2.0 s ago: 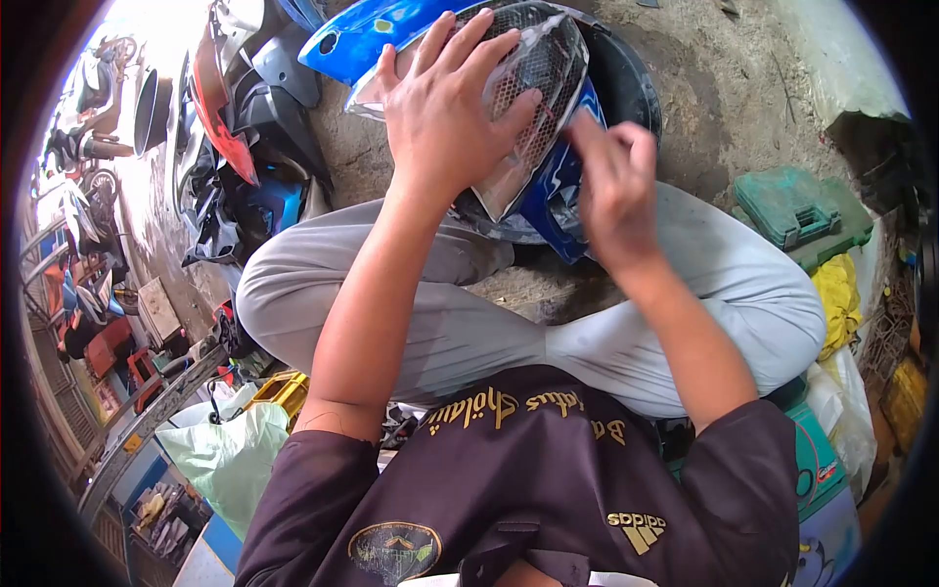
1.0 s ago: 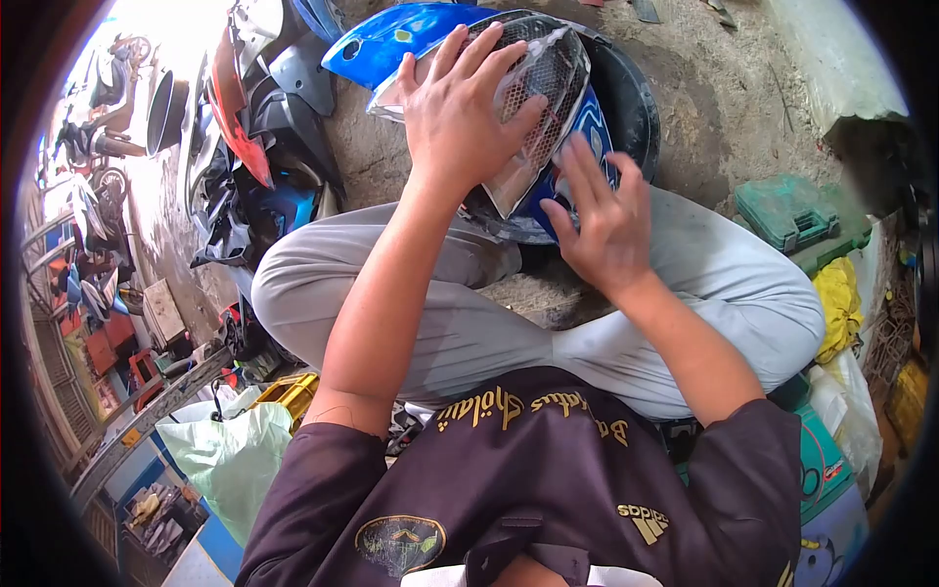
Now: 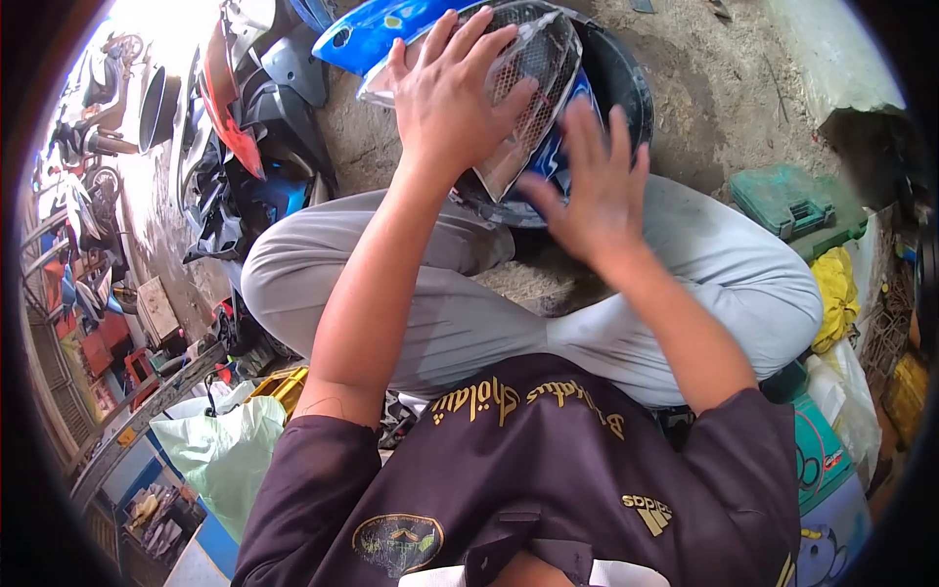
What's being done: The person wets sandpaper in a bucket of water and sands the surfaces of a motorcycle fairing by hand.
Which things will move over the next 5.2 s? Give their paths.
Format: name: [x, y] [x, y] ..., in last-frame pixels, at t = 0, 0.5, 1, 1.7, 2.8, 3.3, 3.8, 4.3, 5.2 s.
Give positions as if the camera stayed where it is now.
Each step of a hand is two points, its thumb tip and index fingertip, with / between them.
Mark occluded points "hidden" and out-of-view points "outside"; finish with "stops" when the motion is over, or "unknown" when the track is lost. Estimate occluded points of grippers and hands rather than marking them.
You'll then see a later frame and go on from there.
right hand: [524, 181]/[573, 113] [513, 220]/[556, 140] [520, 173]/[577, 101] [519, 179]/[572, 102] [581, 147]/[567, 119] [575, 166]/[552, 139] [595, 120]/[584, 100] [550, 177]/[543, 161] [575, 124]/[569, 112]

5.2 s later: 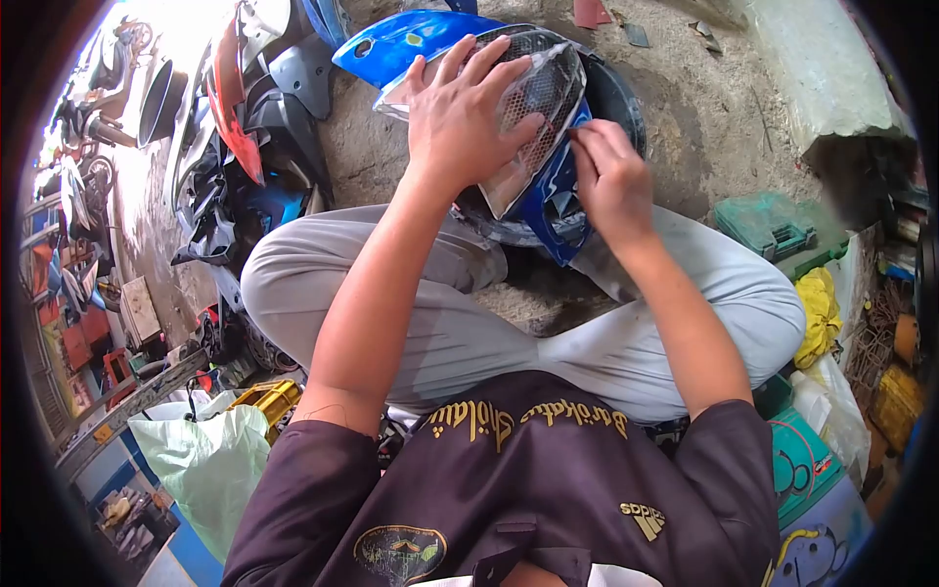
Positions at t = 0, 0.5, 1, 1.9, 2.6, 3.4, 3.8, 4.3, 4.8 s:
right hand: [577, 148]/[572, 137] [575, 177]/[558, 158] [584, 152]/[574, 136] [580, 155]/[572, 135] [567, 175]/[558, 159] [577, 175]/[564, 155] [553, 210]/[536, 194] [597, 141]/[587, 124] [575, 150]/[583, 133]

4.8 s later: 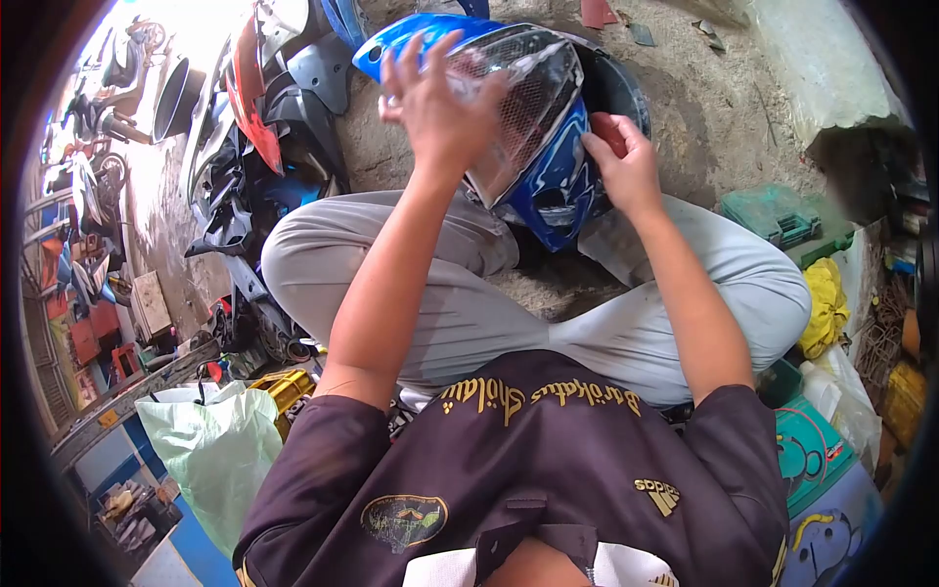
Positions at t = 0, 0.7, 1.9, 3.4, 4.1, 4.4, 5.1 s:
blue motorcycle fairing with headlight: [514, 117] [506, 114] [574, 160] [557, 195] [567, 199] [567, 198] [534, 151]
small reddish-brown sandpaper piece: [605, 135] [598, 153] hidden [622, 154] [629, 119] [621, 116] [668, 142]
left hand: [504, 83]/[451, 33] [448, 67]/[385, 64] [499, 97]/[467, 95] [568, 238]/[525, 158] [573, 256]/[547, 152] [546, 203]/[502, 170] [492, 94]/[468, 43]
right hand: [584, 135]/[590, 120] [604, 119]/[596, 113] [660, 109]/[648, 106] [594, 150]/[593, 133] [619, 124]/[611, 112] [597, 128]/[609, 106] [649, 127]/[640, 120]

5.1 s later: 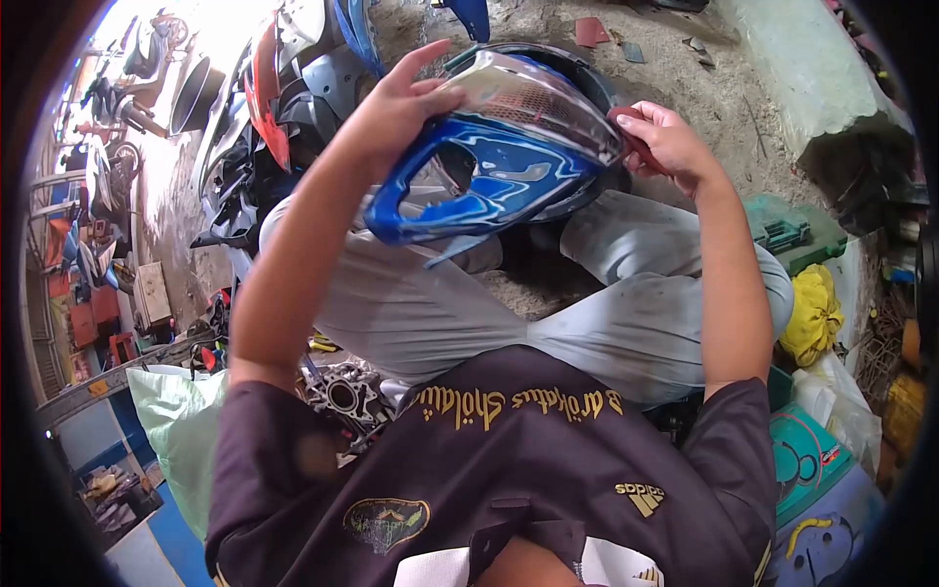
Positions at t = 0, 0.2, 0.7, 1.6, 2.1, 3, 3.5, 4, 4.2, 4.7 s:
blue motorcycle fairing with headlight: [506, 144] [479, 146] [512, 121] [515, 103] [533, 99] [540, 90] stops
small reddish-brown sandpaper piece: [637, 138] [622, 99] [615, 132] [613, 130] [583, 135] [532, 140] [539, 133] [545, 125] [548, 123] [548, 117]
left hand: [463, 89]/[450, 49] [482, 105]/[520, 75] [545, 93]/[584, 78] [512, 128]/[469, 101] [504, 115]/[488, 84] [510, 121]/[508, 91] stops
right hand: [617, 123]/[611, 120] [611, 101]/[606, 101] [605, 138]/[600, 133] [604, 132]/[604, 125] [576, 136]/[573, 120] [549, 149]/[535, 134] [544, 166]/[527, 154] [544, 153]/[527, 139] [560, 139]/[547, 124] [557, 135]/[545, 121]

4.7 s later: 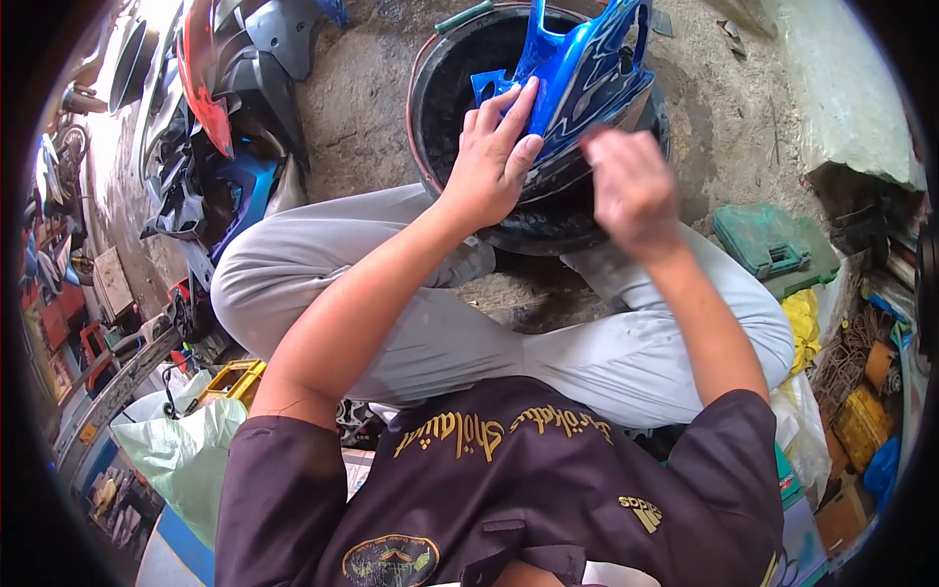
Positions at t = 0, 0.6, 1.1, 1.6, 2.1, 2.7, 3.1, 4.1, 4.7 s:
small reddish-brown sandpaper piece: [591, 138] [600, 134] [608, 130] [640, 105] hidden hidden hidden hidden hidden
right hand: [599, 165]/[587, 145] [590, 172]/[575, 155] [622, 149]/[605, 132] [650, 124]/[642, 102] [642, 131]/[630, 109] [639, 136]/[628, 113] [620, 143]/[607, 122] [621, 144]/[605, 125] [634, 134]/[620, 115]

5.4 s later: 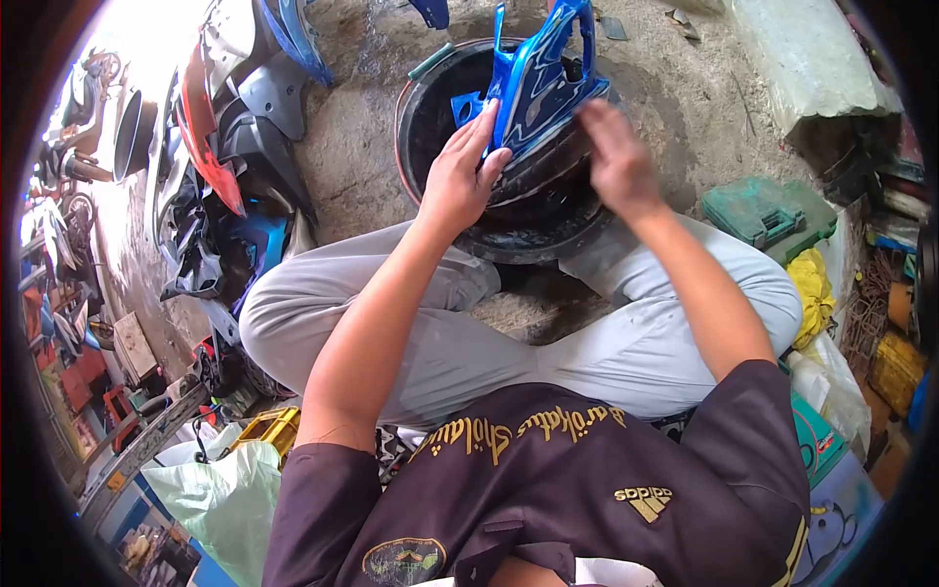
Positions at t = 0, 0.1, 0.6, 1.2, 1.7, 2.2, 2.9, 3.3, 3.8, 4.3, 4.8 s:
left hand: [506, 153]/[491, 104] [505, 153]/[491, 103] [513, 154]/[498, 104] [516, 157]/[507, 110] stops
right hand: [596, 140]/[576, 118] [578, 155]/[554, 134] [592, 143]/[576, 115] [589, 148]/[575, 131] [559, 188]/[537, 170] [577, 163]/[556, 141] [562, 185]/[541, 172] [546, 192]/[534, 177] [586, 151]/[578, 129] [558, 185]/[539, 170] [590, 133]/[578, 119]

